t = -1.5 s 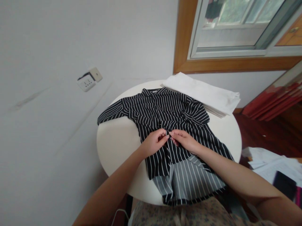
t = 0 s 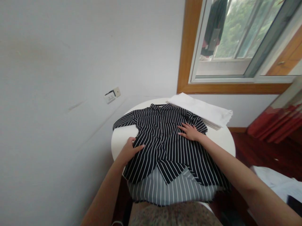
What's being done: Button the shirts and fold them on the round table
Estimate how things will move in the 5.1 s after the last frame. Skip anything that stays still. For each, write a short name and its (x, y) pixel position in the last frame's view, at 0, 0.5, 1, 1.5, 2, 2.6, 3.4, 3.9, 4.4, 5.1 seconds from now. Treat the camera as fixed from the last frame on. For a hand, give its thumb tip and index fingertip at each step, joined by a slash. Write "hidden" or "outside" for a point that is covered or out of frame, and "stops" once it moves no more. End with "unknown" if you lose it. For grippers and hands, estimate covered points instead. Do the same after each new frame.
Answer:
black shirt with white stripes: (165, 143) (164, 145) (166, 144) (165, 144) (163, 150) (163, 157) (163, 162) (165, 162) (164, 159) (163, 154)
left hand: (144, 145)/(137, 141) (142, 150)/(138, 137) (140, 137)/(136, 130) (129, 139)/(136, 137) (158, 131)/(158, 124) (157, 145)/(154, 136) (159, 132)/(157, 127) (158, 123)/(158, 119) (149, 119)/(147, 116) (150, 113)/(149, 117)
right hand: (179, 134)/(178, 127) (176, 128)/(177, 125) (168, 133)/(168, 126) (166, 132)/(167, 124) (164, 141)/(165, 130) (169, 132)/(170, 126) (166, 131)/(167, 125) (169, 122)/(169, 121) (168, 123)/(171, 120) (169, 117)/(170, 119)

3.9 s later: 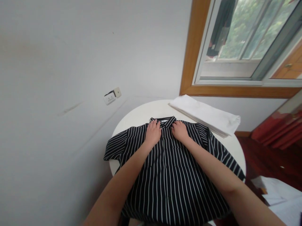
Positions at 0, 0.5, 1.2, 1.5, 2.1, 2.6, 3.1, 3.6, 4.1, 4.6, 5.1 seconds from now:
black shirt with white stripes: (167, 173) (166, 169) (165, 163) (163, 161) (165, 163) (166, 163) (165, 166) stops
left hand: (161, 129)/(160, 124) (151, 124)/(149, 120) (152, 116)/(151, 121) (153, 115)/(153, 119) (153, 117)/(154, 121) (153, 115)/(152, 118) (150, 117)/(151, 119) (153, 116)/(153, 117) (152, 116)/(151, 117) (151, 119)/(149, 117) (149, 120)/(148, 121)
right hand: (172, 128)/(172, 126) (172, 128)/(174, 125) (172, 122)/(173, 123) (173, 117)/(175, 121) (173, 119)/(173, 121) (172, 116)/(174, 119) (172, 122)/(172, 117) (172, 122)/(172, 118) (172, 122)/(171, 118) (172, 122)/(171, 118) (177, 119)/(176, 117)

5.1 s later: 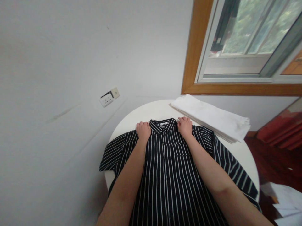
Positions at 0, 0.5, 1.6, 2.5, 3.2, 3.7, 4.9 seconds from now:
black shirt with white stripes: (167, 175) (167, 172) (166, 172) (167, 172) (165, 168) (165, 169) (164, 172)
left hand: (148, 124)/(148, 124) (150, 124)/(148, 124) (163, 134)/(158, 126) unknown
right hand: (179, 122)/(178, 119) (175, 123)/(175, 121) (171, 131)/(174, 126) (178, 120)/(178, 120) (174, 117)/(174, 116) (170, 129)/(173, 123) (162, 137)/(160, 132)

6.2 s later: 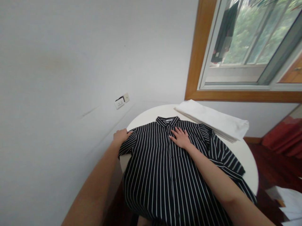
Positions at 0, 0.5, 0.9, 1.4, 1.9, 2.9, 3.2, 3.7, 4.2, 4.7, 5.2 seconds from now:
left hand: (132, 131)/(126, 133) (138, 126)/(135, 128) (157, 128)/(153, 131) (144, 141)/(139, 144) (167, 138)/(165, 140) (155, 138)/(156, 134) (146, 133)/(139, 134) (140, 132)/(137, 135) (144, 125)/(139, 128) (143, 125)/(141, 124) (148, 152)/(148, 143)
right hand: (170, 136)/(172, 130) (170, 136)/(172, 130) (170, 136)/(172, 130) (171, 136)/(172, 130) (172, 136)/(172, 132) (176, 153)/(179, 153) (181, 137)/(183, 141) (180, 139)/(181, 143) (178, 141)/(180, 141) (180, 139)/(178, 137) (177, 146)/(176, 141)

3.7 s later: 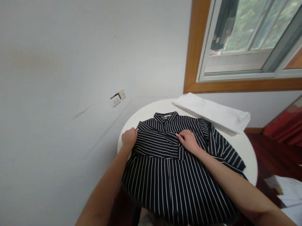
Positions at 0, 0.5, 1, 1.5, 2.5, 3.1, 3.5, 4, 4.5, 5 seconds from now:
left hand: (137, 130)/(134, 133) (141, 123)/(136, 126) (140, 123)/(137, 122) (146, 150)/(146, 140) (170, 157)/(173, 147) stops
right hand: (177, 135)/(179, 139) (176, 138)/(177, 137) (178, 135)/(176, 133) (174, 142)/(173, 137) (175, 139)/(175, 136) (176, 137)/(176, 136) (174, 139)/(174, 139) (207, 150)/(207, 150) (214, 154)/(213, 158) (188, 135)/(186, 135)

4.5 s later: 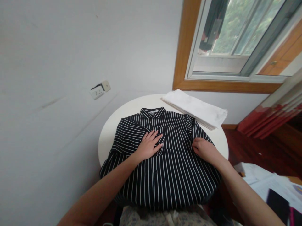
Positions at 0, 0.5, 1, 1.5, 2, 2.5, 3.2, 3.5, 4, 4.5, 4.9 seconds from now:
left hand: (162, 145)/(163, 135) (158, 139)/(160, 135) (158, 137)/(156, 140) (152, 134)/(148, 141) (151, 140)/(147, 145) (151, 143)/(147, 148) (144, 132)/(141, 144) (150, 137)/(145, 141) (152, 137)/(153, 132) (161, 156)/(161, 137) unknown
right hand: (194, 147)/(194, 151) (173, 130)/(170, 130) (160, 134)/(157, 134) (188, 123)/(186, 122) (188, 120)/(190, 122) (188, 123)/(190, 125) (189, 121)/(192, 126) (186, 123)/(190, 129) (185, 121)/(184, 119) (172, 126)/(175, 119) (172, 121)/(174, 115)

